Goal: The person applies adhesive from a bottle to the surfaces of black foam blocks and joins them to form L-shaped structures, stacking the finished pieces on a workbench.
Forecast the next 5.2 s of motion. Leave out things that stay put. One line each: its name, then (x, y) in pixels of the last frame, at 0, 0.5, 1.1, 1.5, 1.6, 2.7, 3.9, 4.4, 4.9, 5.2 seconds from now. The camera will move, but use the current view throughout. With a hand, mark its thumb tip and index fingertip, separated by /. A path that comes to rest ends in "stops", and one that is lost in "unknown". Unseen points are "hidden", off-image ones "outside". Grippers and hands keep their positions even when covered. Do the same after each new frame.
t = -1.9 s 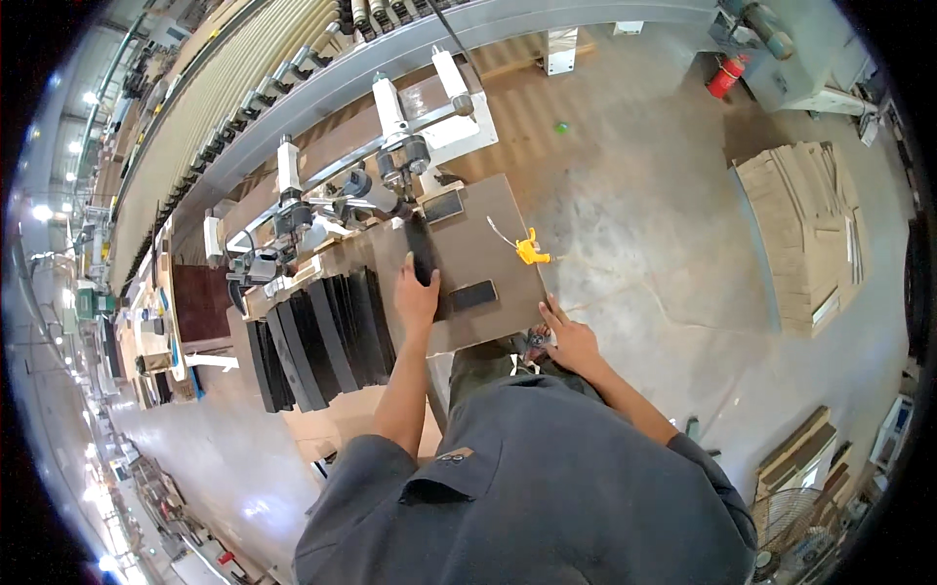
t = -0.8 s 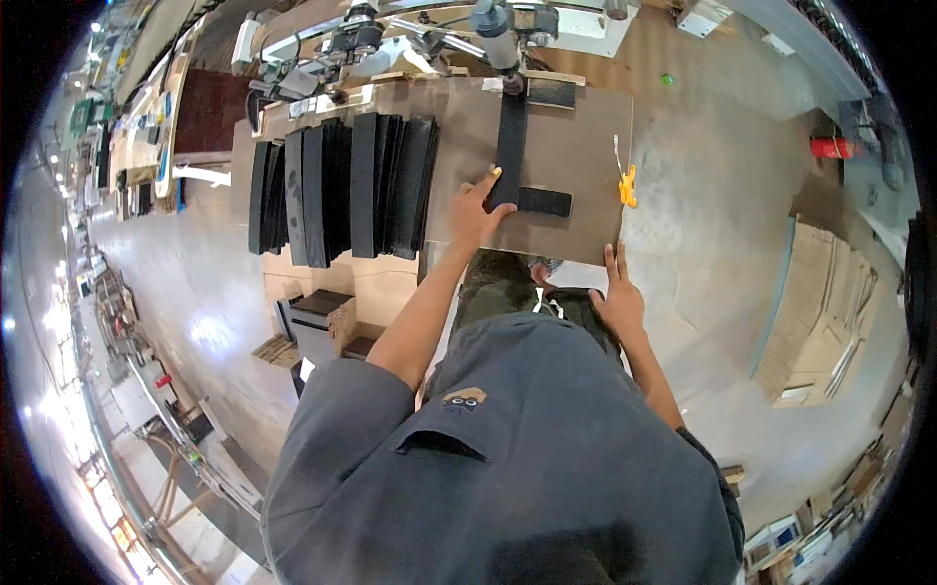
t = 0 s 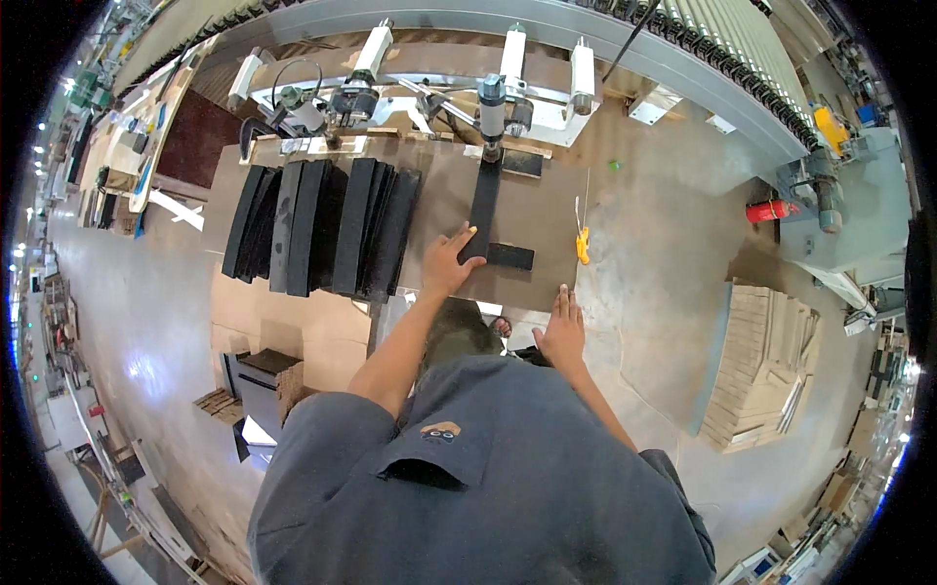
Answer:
long black strip: (482, 209) (478, 213) (478, 208) (473, 227) (476, 227) (487, 201) (492, 206) (487, 208) (479, 211) (478, 207)
left hand: (485, 262)/(474, 228) (476, 261)/(464, 231) (473, 210)/(494, 207) (462, 229)/(484, 216) (462, 236)/(481, 213) (481, 267)/(481, 239) (489, 261)/(487, 235) (483, 264)/(481, 238) (462, 231)/(459, 208) (491, 221)/(474, 183)
right hand: (536, 330)/(560, 294) (523, 321)/(563, 287) (528, 314)/(548, 296) (522, 320)/(552, 287) (521, 322)/(551, 286) (535, 330)/(566, 285) (551, 313)/(560, 279) (547, 316)/(556, 282) (543, 313)/(550, 284) (538, 315)/(548, 280)

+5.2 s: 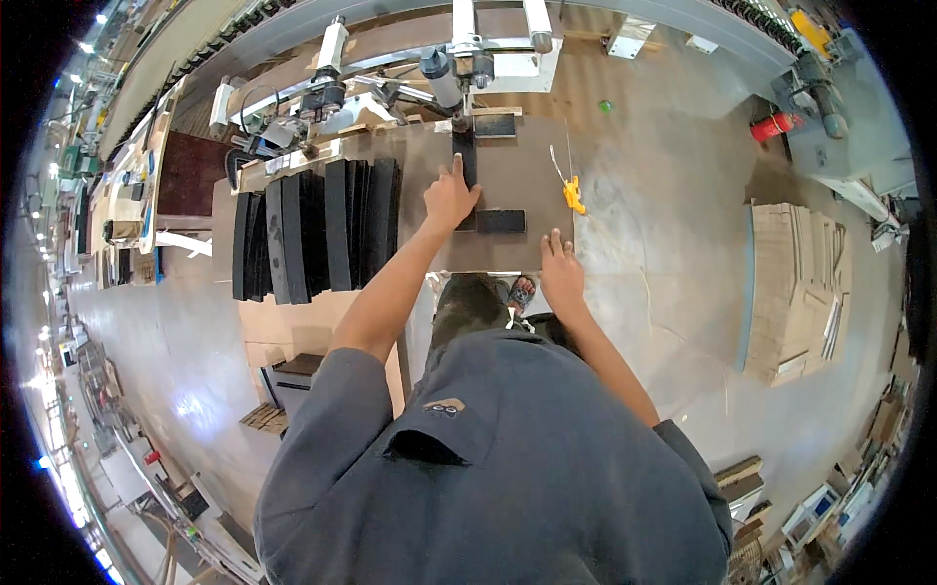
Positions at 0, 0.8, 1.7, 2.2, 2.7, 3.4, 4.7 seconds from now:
long black strip: (464, 178) (381, 213) hidden hidden hidden hidden hidden
stack of black strips: (305, 234) (305, 234) (305, 234) (305, 234) (306, 233) (321, 235) (273, 242)
left hand: (479, 189)/(455, 155) (380, 240)/(376, 229) (302, 302)/(323, 305) (309, 288)/(331, 281) (327, 300)/(340, 281) (353, 302)/(371, 294) (326, 355)/(335, 334)
right hand: (545, 274)/(548, 237) (546, 273)/(550, 237) (549, 274)/(552, 236) (546, 271)/(558, 235) (353, 174)/(360, 162) (292, 154)/(330, 150) (250, 157)/(294, 155)

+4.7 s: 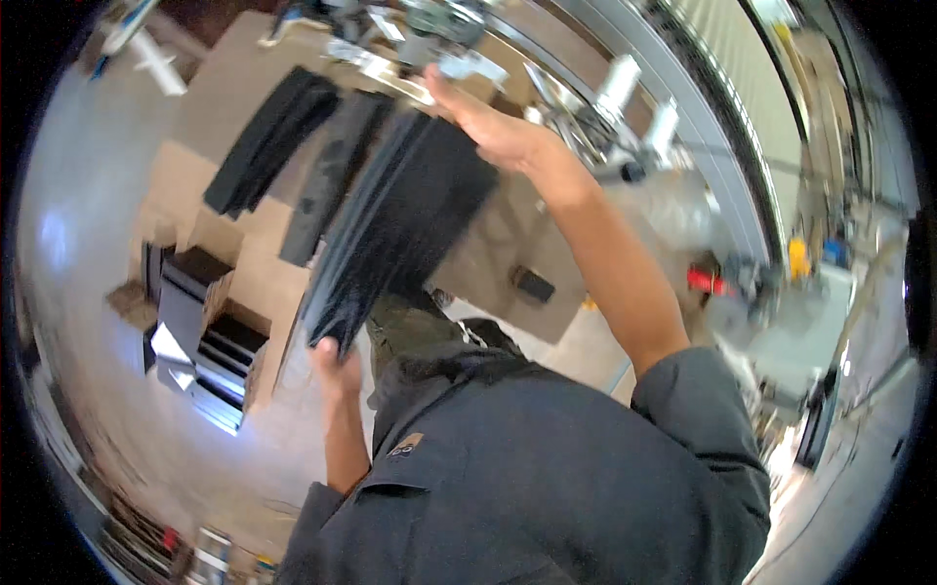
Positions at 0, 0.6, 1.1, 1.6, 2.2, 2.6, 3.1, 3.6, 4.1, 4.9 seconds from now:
stack of black strips: (392, 222) (552, 359) (580, 337) (591, 335) (582, 330) (573, 322) (588, 331) (576, 314) (559, 296) (558, 305)
long black strip: hidden hidden hidden hidden hidden hidden (584, 319) (535, 269) (519, 221) (527, 216)
left hand: (321, 341)/(322, 306) (470, 346)/(464, 303) (572, 258)/(555, 252) (593, 281)/(574, 272) (590, 279)/(584, 261) (595, 292)/(583, 239) (594, 325)/(597, 268) (554, 272)/(541, 220) (527, 232)/(522, 192) (494, 253)/(504, 222)
right hand: (435, 74)/(426, 87) (596, 336)/(552, 323) (564, 379)/(550, 354) (562, 386)/(543, 356) (547, 368)/(533, 348) (549, 357)/(530, 343) (544, 340)/(534, 330) (551, 344)/(526, 333) (552, 314)/(549, 310) (561, 302)/(556, 294)

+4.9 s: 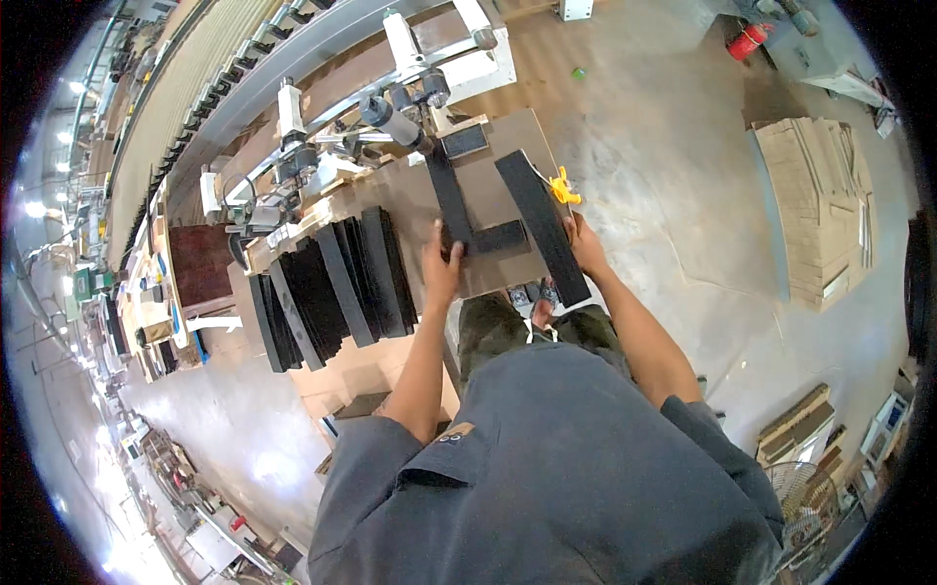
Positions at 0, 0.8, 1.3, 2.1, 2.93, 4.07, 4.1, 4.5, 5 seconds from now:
stack of black strips: (545, 227) (568, 219) (566, 216) (549, 220) (539, 222) (556, 220) (554, 221) (562, 222) (563, 221)
left hand: (459, 246)/(439, 221) (480, 250)/(465, 226) (479, 247)/(465, 223) (470, 250)/(458, 227) (442, 202)/(457, 193) (457, 237)/(433, 220) (458, 249)/(435, 230) (470, 264)/(453, 242) (467, 258)/(450, 237)

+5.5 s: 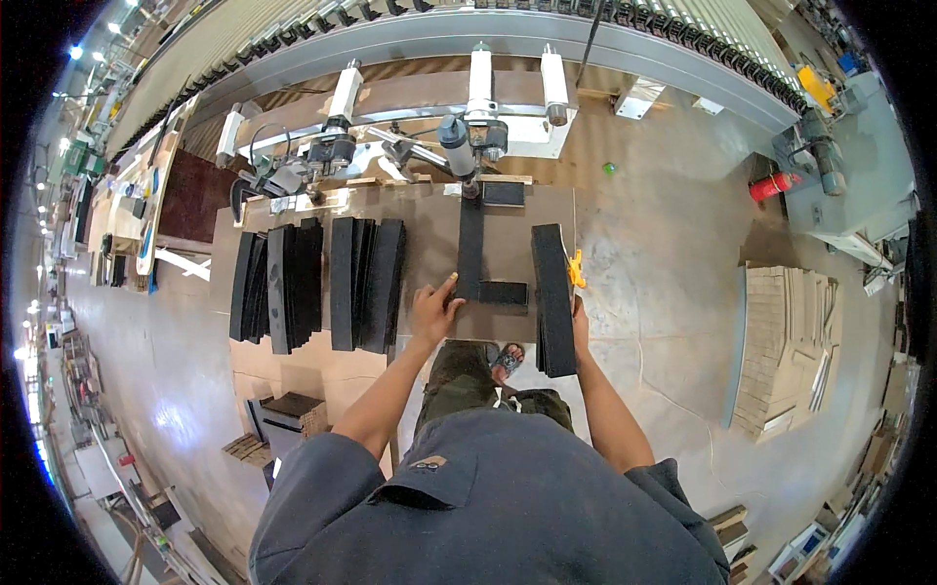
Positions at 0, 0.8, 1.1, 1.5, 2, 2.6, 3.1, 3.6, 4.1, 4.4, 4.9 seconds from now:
stack of black strips: (553, 298) (548, 302) (548, 302) (539, 295) (533, 299) (547, 301) (536, 300) (531, 306) (541, 314) (547, 314) (552, 309)
long black strip: (470, 249) (469, 250) (470, 247) (463, 244) (376, 281) hidden hidden hidden hidden hidden hidden
long black strip: hidden hidden hidden hidden hidden (533, 283) (464, 248) (459, 248) (466, 252) stops
left hand: (462, 300)/(456, 274) (462, 303)/(452, 277) (485, 257)/(461, 233) (474, 251)/(460, 223) (380, 299)/(369, 278) (545, 290)/(502, 244) (475, 245)/(454, 219) (455, 307)/(446, 278) (461, 303)/(450, 273) stops

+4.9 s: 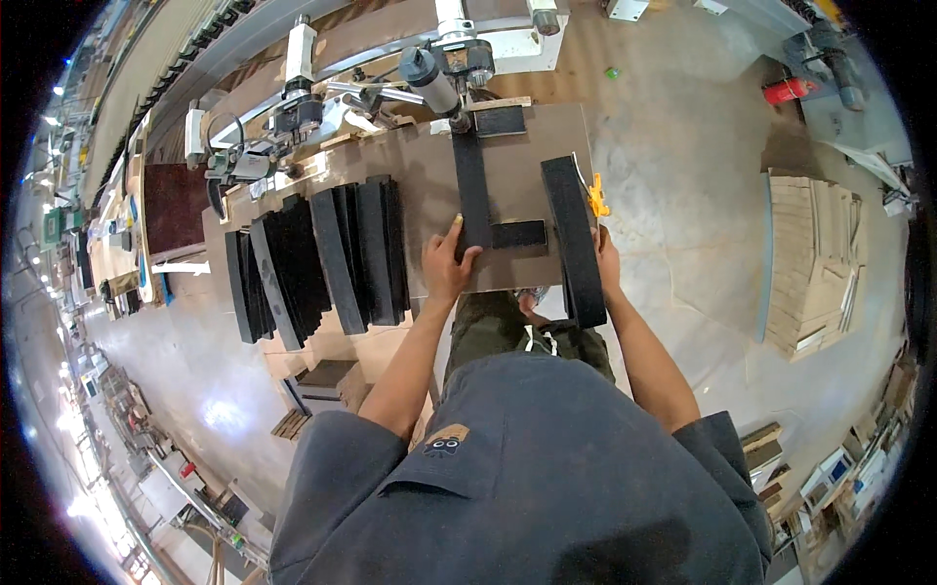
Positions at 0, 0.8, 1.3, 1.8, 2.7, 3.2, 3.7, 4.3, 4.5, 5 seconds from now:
stack of black strips: (574, 240) (571, 238) (564, 230) (562, 229) (561, 237) (554, 242) (564, 245) (563, 239) stops
left hand: (479, 247)/(459, 215) (482, 247)/(465, 216) (455, 184)/(483, 167) (451, 193)/(478, 180) (479, 198)/(447, 175) (464, 252)/(460, 227) stops

